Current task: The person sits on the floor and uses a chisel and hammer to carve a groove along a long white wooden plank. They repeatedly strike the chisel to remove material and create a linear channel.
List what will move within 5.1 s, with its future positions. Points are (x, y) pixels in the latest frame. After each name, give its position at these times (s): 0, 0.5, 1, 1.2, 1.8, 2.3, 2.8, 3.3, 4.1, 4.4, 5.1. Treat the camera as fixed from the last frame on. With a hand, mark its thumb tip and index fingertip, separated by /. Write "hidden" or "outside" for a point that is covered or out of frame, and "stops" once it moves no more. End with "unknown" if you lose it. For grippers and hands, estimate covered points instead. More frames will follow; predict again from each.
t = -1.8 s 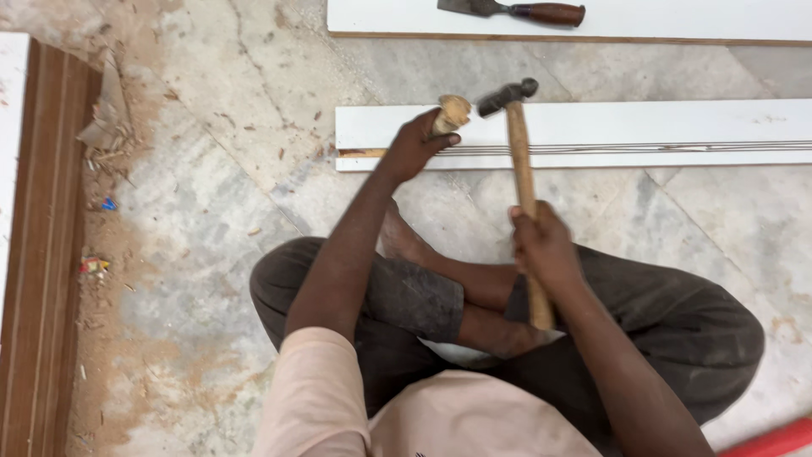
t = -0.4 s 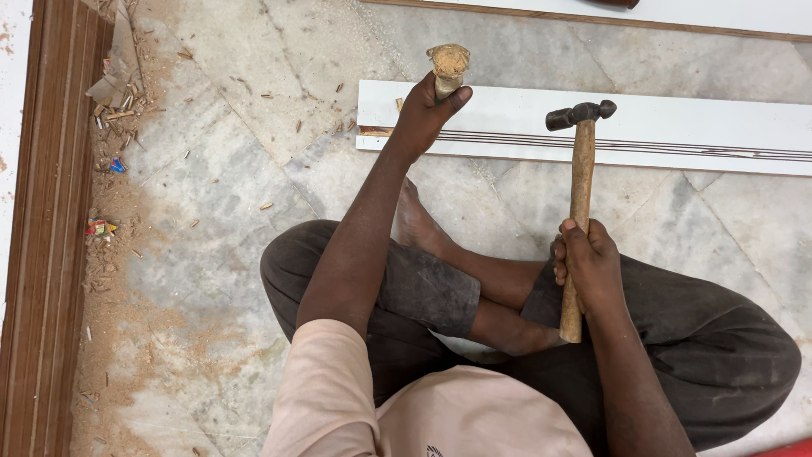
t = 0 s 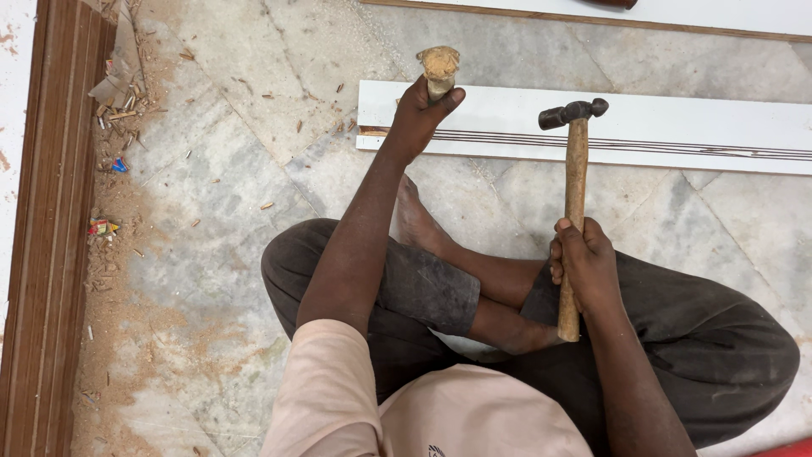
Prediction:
ball-peen hammer with wooden handle: (575, 198) (563, 122) (546, 158) (594, 179) (594, 176) (601, 181) (581, 180) (572, 182) (571, 161) (552, 153) (685, 114)
chisel with pale mushroomed handle: (434, 96) (440, 106) (454, 119) (469, 144) (455, 129) (361, 87) (451, 97) (465, 100) (461, 105) (456, 102) (465, 117)
left hand: (461, 93)/(457, 89) (466, 107)/(463, 96) (477, 126)/(469, 98) (493, 162)/(492, 147) (480, 137)/(475, 125) (387, 78)/(377, 78) (481, 90)/(475, 90) (493, 101)/(487, 90) (490, 112)/(486, 97) (486, 109)/(482, 97) (490, 127)/(487, 110)
right hand: (562, 218)/(558, 236) (535, 189)/(548, 190) (538, 202)/(542, 206) (572, 210)/(569, 221) (578, 206)/(570, 219) (582, 208)/(574, 221) (566, 204)/(564, 220) (559, 206)/(556, 224) (557, 209)/(563, 215) (546, 195)/(562, 206) (650, 178)/(644, 189)

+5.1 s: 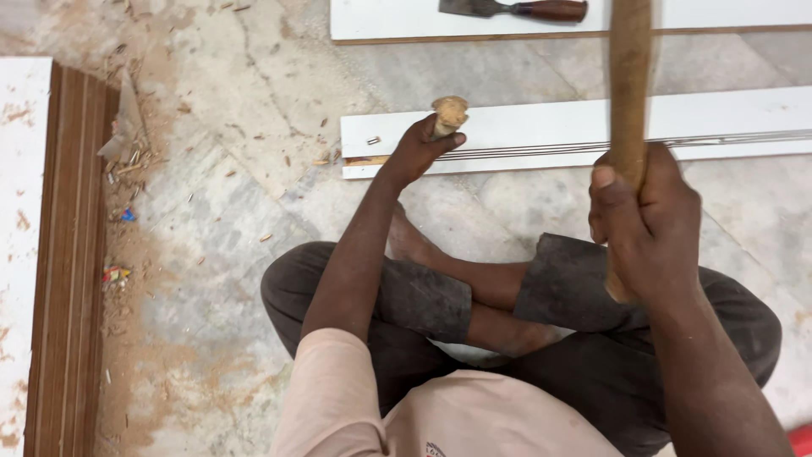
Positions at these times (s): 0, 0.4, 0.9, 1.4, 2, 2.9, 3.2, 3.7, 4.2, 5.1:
ball-peen hammer with wooden handle: (628, 108) (548, 174) (549, 188) (538, 196) (556, 139) (600, 168) (584, 175) (547, 182) (509, 160) (573, 183)
chisel with pale mushroomed handle: (440, 132) (399, 109) (409, 113) (416, 121) (420, 127) (476, 158) (475, 138) (429, 115) (435, 121) (468, 134)
left hand: (464, 138)/(461, 123) (425, 108)/(424, 105) (433, 107)/(429, 111) (439, 117)/(435, 115) (445, 128)/(443, 123) (498, 170)/(496, 157) (497, 145)/(489, 134) (454, 116)/(450, 111) (459, 127)/(457, 114) (490, 142)/(482, 133)
right hand: (604, 171)/(604, 182) (537, 202)/(542, 220) (540, 209)/(541, 228) (528, 216)/(532, 236) (526, 203)/(540, 196) (583, 202)/(575, 211) (572, 205)/(566, 216) (538, 214)/(539, 225) (513, 192)/(526, 196) (550, 216)/(546, 230)

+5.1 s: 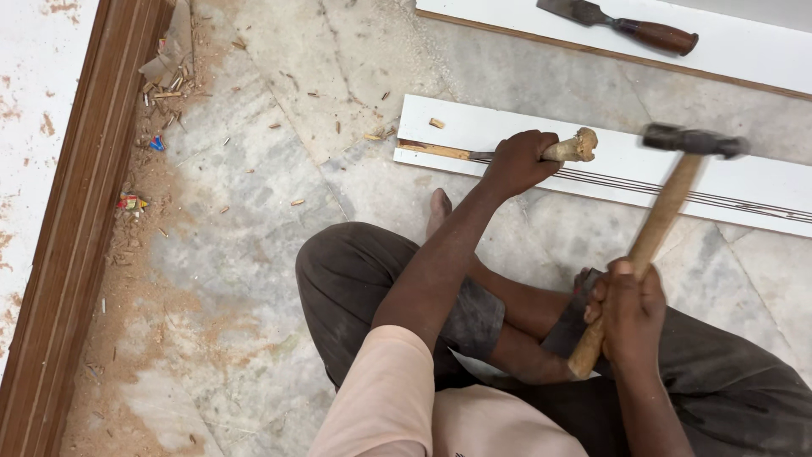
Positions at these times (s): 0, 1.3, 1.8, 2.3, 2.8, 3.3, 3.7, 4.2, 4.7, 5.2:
ball-peen hammer with wooden handle: (651, 236) (662, 242) (649, 238) (668, 246) (661, 246) (650, 243) (655, 236) (609, 241) (598, 245) (632, 239)
chisel with pale mushroomed handle: (535, 152) (532, 152) (525, 154) (509, 154) (459, 133) (500, 154) (504, 152) (505, 149) (492, 149) (501, 148)
left hand: (557, 166)/(551, 155) (554, 168)/(550, 155) (545, 168)/(542, 157) (531, 167)/(525, 158) (484, 142)/(479, 135) (526, 169)/(522, 158) (532, 166)/(525, 155) (530, 165)/(521, 156) (515, 162)/(510, 153) (526, 161)/(519, 153)
right hand: (617, 263)/(605, 275) (648, 259)/(627, 269) (628, 261)/(611, 271) (650, 263)/(627, 273) (650, 265)/(626, 272) (636, 261)/(613, 270) (636, 260)/(614, 268) (581, 261)/(569, 270) (580, 260)/(567, 273) (597, 263)/(582, 275)

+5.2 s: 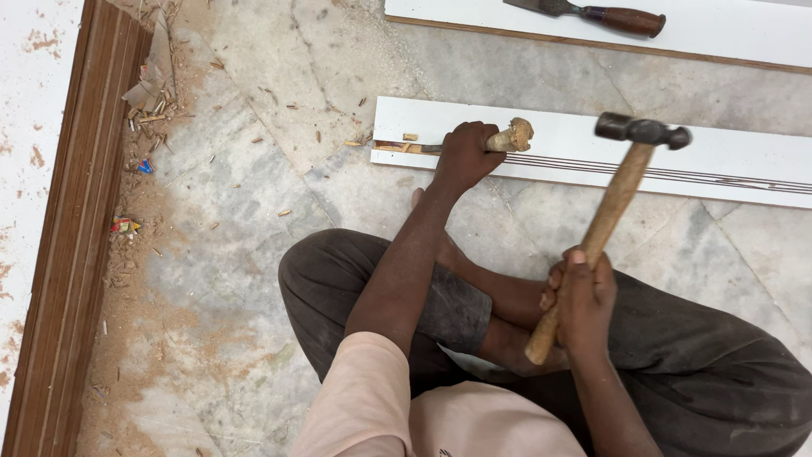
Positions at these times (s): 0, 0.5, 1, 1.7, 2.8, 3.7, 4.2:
ball-peen hammer with wooden handle: (605, 222) (559, 231) (607, 217) (573, 221) (571, 235) (562, 233) (563, 232)
chisel with pale mushroomed handle: (477, 145) (466, 146) (470, 146) (456, 145) (461, 112) (483, 115) (486, 111)
left hand: (502, 155)/(495, 148) (493, 157)/(489, 147) (494, 157)/(486, 150) (483, 161)/(476, 150) (490, 109)/(481, 119) (514, 117)/(504, 120) (517, 115)/(511, 109)
right hand: (573, 249)/(561, 262) (551, 245)/(541, 262) (577, 245)/(564, 257) (551, 244)/(541, 256) (550, 245)/(549, 255) (544, 249)/(541, 256) (544, 248)/(543, 257)

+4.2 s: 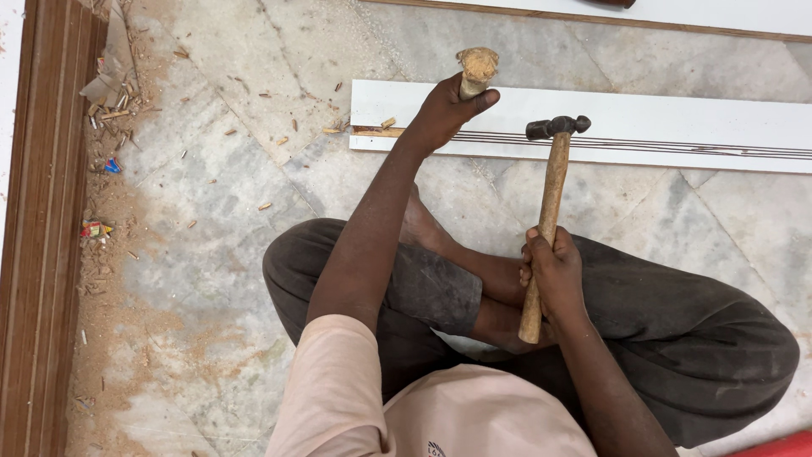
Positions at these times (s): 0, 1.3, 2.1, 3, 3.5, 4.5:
ball-peen hammer with wooden handle: (549, 213) (566, 144) (558, 142) (542, 167) (568, 171) (556, 191)
left hand: (497, 96)/(490, 91) (496, 100)/(489, 86) (491, 105)/(487, 92) (489, 119)/(485, 106) (494, 119)/(489, 103) (480, 105)/(474, 100)
right hand: (532, 230)/(532, 240) (549, 181)/(552, 188) (554, 188)/(573, 195) (536, 197)/(546, 204) (550, 202)/(554, 219) (542, 214)/(543, 229)

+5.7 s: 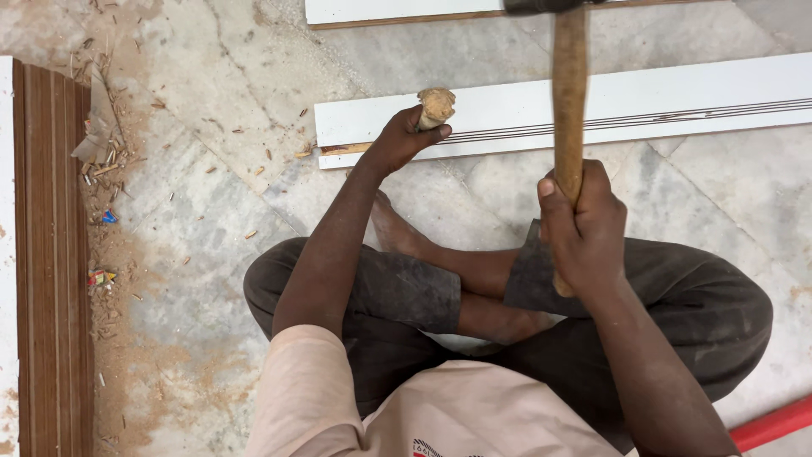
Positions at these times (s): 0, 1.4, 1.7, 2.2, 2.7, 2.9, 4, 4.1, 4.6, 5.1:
ball-peen hammer with wooden handle: (568, 129) (580, 153) (534, 190) (574, 185) (545, 204) (575, 186) (556, 203) (586, 186) (544, 210) (537, 206)
chisel with pale mushroomed handle: (425, 124) (457, 133) (460, 134) (462, 137) (456, 141) (444, 135) (457, 137) (460, 133) (456, 140) (428, 142)
left hand: (450, 130)/(447, 120) (481, 139)/(474, 127) (485, 139)/(477, 131) (488, 141)/(479, 137) (479, 145)/(469, 138) (469, 142)/(460, 136) (482, 142)/(476, 134) (482, 140)/(476, 135) (482, 145)/(473, 141) (453, 149)/(446, 141)
right hand: (541, 184)/(548, 191) (563, 191)/(560, 203) (529, 220)/(529, 228) (557, 213)/(551, 225) (544, 224)/(538, 231) (561, 217)/(553, 224) (544, 226)/(541, 240) (557, 222)/(553, 233) (544, 228)/(539, 237) (529, 223)/(524, 237)

